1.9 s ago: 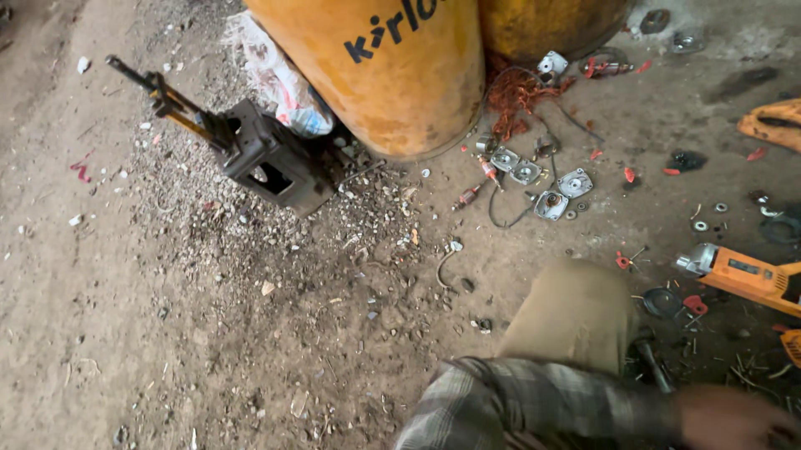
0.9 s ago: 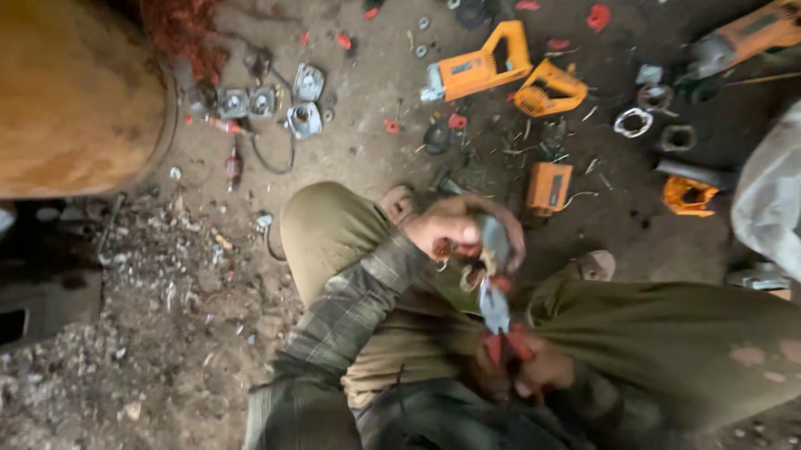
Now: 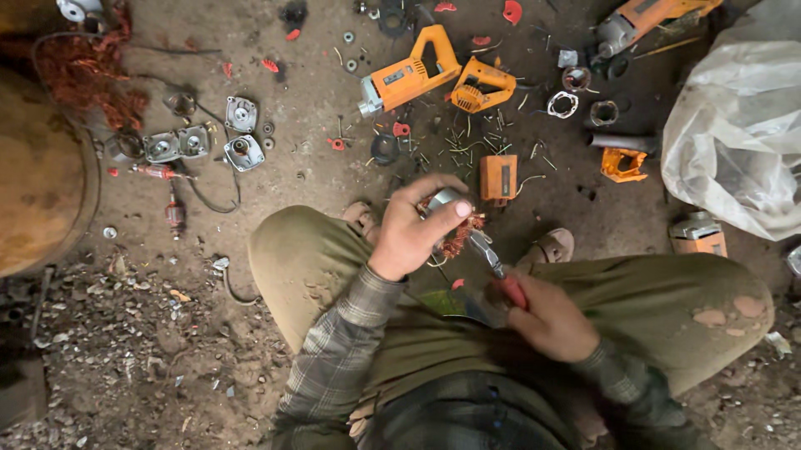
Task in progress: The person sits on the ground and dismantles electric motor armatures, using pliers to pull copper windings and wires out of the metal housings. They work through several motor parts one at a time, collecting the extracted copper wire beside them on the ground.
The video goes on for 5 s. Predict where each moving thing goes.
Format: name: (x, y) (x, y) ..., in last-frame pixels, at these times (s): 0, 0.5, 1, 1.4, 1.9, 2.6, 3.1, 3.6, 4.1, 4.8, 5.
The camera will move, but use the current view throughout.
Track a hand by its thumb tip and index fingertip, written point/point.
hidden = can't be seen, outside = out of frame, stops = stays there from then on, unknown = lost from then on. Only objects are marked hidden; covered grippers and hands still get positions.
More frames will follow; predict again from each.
metal motor stator with copper windings: (451, 217) (451, 219) (445, 208) (439, 236) (440, 210) (440, 208) (443, 202) (432, 198) (454, 201) stops
red-handled pliers: (502, 276) (501, 266) (486, 259) (479, 321) (491, 280) (537, 257) (541, 216) (529, 232) (505, 249) (495, 252) (492, 255)
left hand: (466, 205)/(465, 195) (472, 214)/(462, 198) (465, 197)/(453, 186) (420, 231)/(466, 224) (429, 197)/(466, 183) (444, 199)/(450, 182) (463, 198)/(449, 177) (421, 189)/(436, 164) (470, 196)/(461, 172) (476, 199)/(460, 176) (475, 203)/(460, 177)
right hand: (516, 312)/(505, 287) (514, 297)/(502, 257) (473, 299)/(487, 267) (489, 388)/(481, 363) (499, 345)/(473, 311) (489, 280)/(490, 262) (478, 219)/(484, 205) (523, 264)/(525, 238) (517, 275)/(507, 235) (481, 283)/(496, 255) (479, 286)/(493, 258)

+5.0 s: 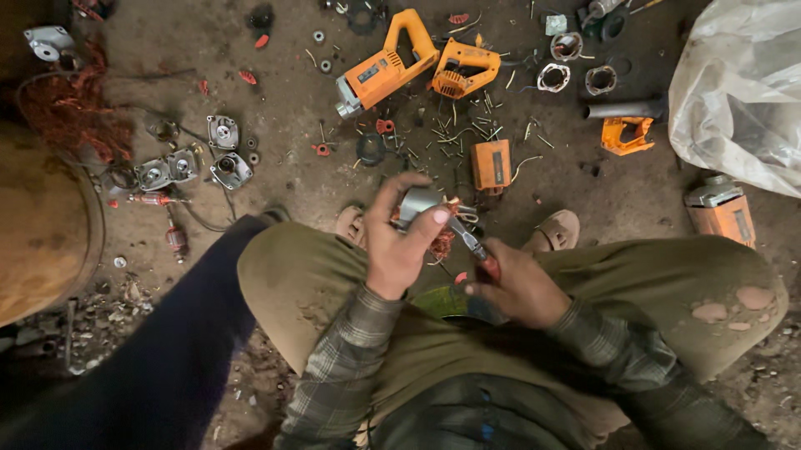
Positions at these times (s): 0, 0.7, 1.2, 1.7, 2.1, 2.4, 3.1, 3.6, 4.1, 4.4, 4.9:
metal motor stator with copper windings: (424, 211) (419, 239) (424, 243) (420, 227) (422, 234) (428, 236) (428, 255) (435, 252) (424, 239) (426, 246) (443, 241)
red-handled pliers: (481, 254) (477, 306) (500, 314) (489, 274) (484, 277) (483, 278) (486, 322) (505, 326) (492, 288) (485, 279) (478, 279)
left hand: (444, 211)/(428, 184) (400, 240)/(443, 222) (411, 248)/(450, 229) (433, 229)/(431, 207) (441, 235)/(433, 213) (451, 240)/(438, 217) (414, 249)/(445, 229) (420, 251)/(460, 231) (433, 242)/(433, 215) (444, 257)/(436, 228) (469, 250)/(445, 217)
right hand: (469, 288)/(482, 257) (502, 368)/(470, 338) (539, 371)/(506, 353) (504, 311)/(489, 283) (498, 307)/(478, 263) (497, 306)/(479, 262) (498, 372)/(468, 333) (545, 383)/(504, 359) (502, 318)/(485, 275) (494, 300)/(479, 259) (481, 294)/(482, 269)

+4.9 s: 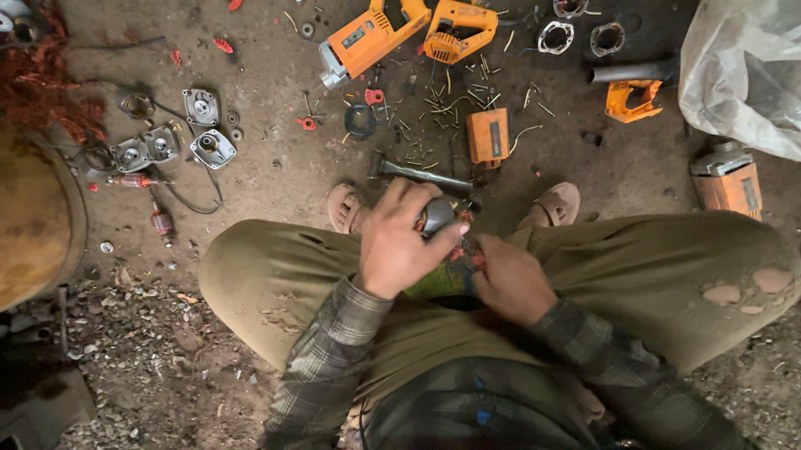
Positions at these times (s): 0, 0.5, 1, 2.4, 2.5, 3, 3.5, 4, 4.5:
metal motor stator with copper windings: (437, 217) (421, 227) (432, 208) (407, 215) (410, 211) (406, 215) (397, 198) (413, 207) (421, 206)
red-handled pliers: (474, 255) (476, 275) (472, 267) (489, 266) (489, 266) (484, 255) (458, 265) (461, 247) (462, 249)
left hand: (464, 226)/(439, 192) (407, 203)/(432, 192) (419, 193)/(439, 171) (409, 205)/(425, 191) (415, 200)/(423, 189) (418, 202)/(416, 185) (409, 186)/(400, 169) (432, 202)/(420, 182) (446, 207)/(423, 185)
right hand: (478, 270)/(479, 244) (464, 314)/(456, 279) (469, 302)/(453, 260) (493, 307)/(473, 262) (494, 300)/(478, 260) (483, 303)/(473, 290) (473, 311)/(449, 287) (477, 275)/(465, 234) (463, 272)/(472, 250)

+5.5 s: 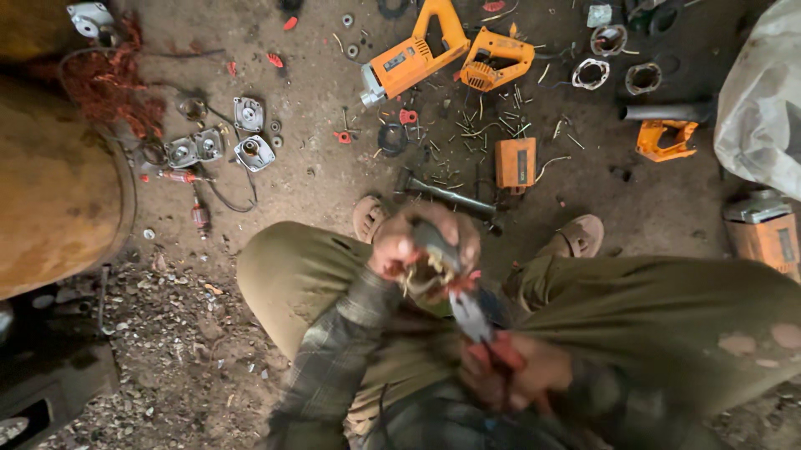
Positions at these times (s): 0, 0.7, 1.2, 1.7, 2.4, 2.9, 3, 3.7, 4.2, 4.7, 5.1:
metal motor stator with copper windings: (432, 255) (433, 233) (444, 239) (458, 246) (434, 238) (461, 239) (464, 241) (435, 252) (444, 253) (443, 241) (447, 244)
red-handled pliers: (483, 339) (497, 300) (485, 278) (480, 282) (498, 282) (488, 278) (484, 275) (483, 303) (503, 323) (494, 284) (488, 281)
left hand: (408, 255)/(452, 246) (448, 222)/(450, 208) (460, 231)/(450, 213) (466, 236)/(464, 222) (421, 208)/(439, 206) (469, 230)/(464, 218) (472, 232)/(467, 217) (413, 216)/(442, 226) (424, 220)/(458, 224) (434, 215)/(449, 213) (443, 215)/(452, 213)
right hand: (518, 407)/(493, 375) (504, 337)/(484, 302) (495, 302)/(492, 265) (488, 302)/(491, 283) (506, 308)/(502, 274) (495, 295)/(490, 264) (493, 290)/(491, 265) (479, 331)/(471, 315) (524, 358)/(496, 345) (501, 309)/(493, 277) (493, 302)/(488, 266)

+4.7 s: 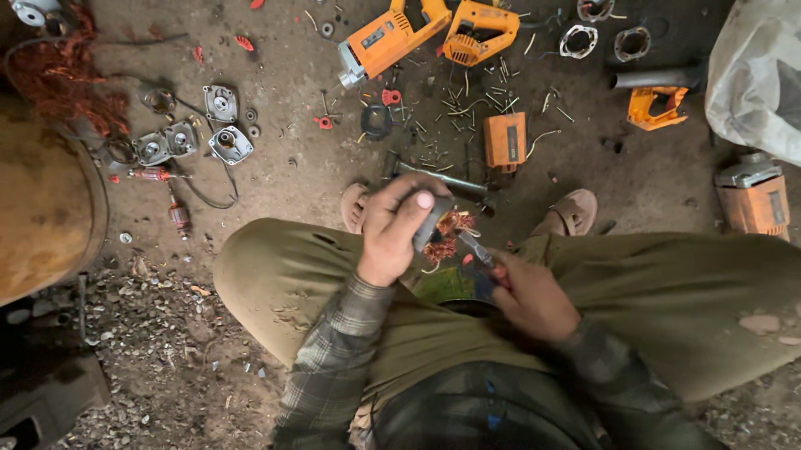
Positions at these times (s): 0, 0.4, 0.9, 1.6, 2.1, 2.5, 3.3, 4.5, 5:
metal motor stator with copper windings: (437, 224) (441, 226) (444, 231) (430, 234) (418, 226) (449, 241) (477, 232) (430, 232) (434, 225)
red-handled pliers: (491, 265) (485, 263) (484, 271) (477, 293) (493, 265) (532, 208) (565, 198) (486, 267) (487, 263)
left hand: (426, 196)/(441, 194) (436, 196)/(445, 193) (438, 207)/(445, 199) (416, 195)/(429, 194) (399, 202)/(419, 188) (443, 229)/(457, 207) (474, 215)/(478, 193) (407, 215)/(429, 192) (433, 213)/(440, 190)
right hand: (499, 289)/(489, 258) (491, 284)/(484, 247) (475, 288)/(476, 269) (485, 337)/(482, 331) (484, 293)/(483, 280) (494, 252)/(501, 211) (518, 238)/(520, 203) (493, 302)/(483, 272) (496, 290)/(488, 245)

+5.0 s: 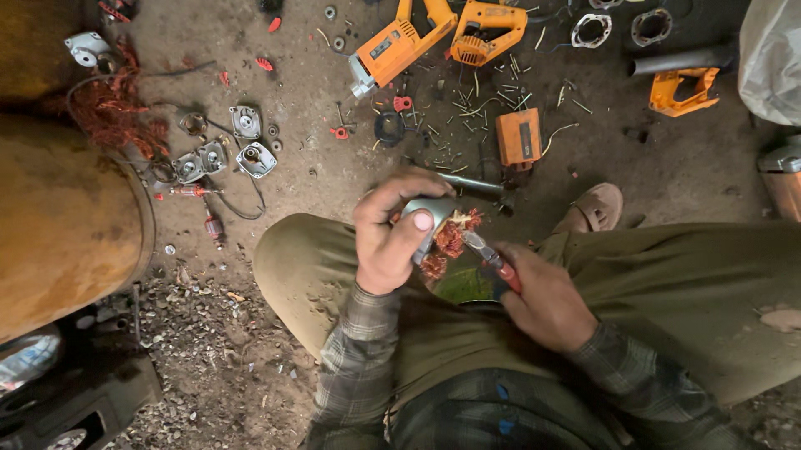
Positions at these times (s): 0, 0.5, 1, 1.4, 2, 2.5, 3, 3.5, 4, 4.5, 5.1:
metal motor stator with copper windings: (432, 228) (427, 221) (442, 222) (434, 226) (427, 226) (395, 218) (444, 237) (453, 239) (463, 239) (440, 201) (400, 188)
red-handled pliers: (498, 264) (495, 253) (494, 253) (492, 270) (495, 277) (530, 270) (510, 272) (510, 285) (530, 315) (650, 173) (618, 55)
left hand: (428, 216)/(439, 193) (410, 199)/(429, 184) (441, 207)/(444, 190) (420, 210)/(435, 190) (407, 206)/(427, 193) (360, 198)/(386, 181) (443, 228)/(451, 202) (449, 221)/(462, 205) (451, 206)/(480, 207) (408, 179)/(451, 175) (378, 163)/(399, 144)
right hand: (508, 291)/(498, 245) (508, 280)/(499, 232) (507, 276)/(500, 234) (485, 296)/(485, 274) (483, 309)/(486, 290) (524, 304)/(521, 285) (512, 299)/(501, 258) (496, 310)/(496, 288) (557, 350)/(522, 347) (609, 225)/(587, 181) (566, 87)/(553, 4)

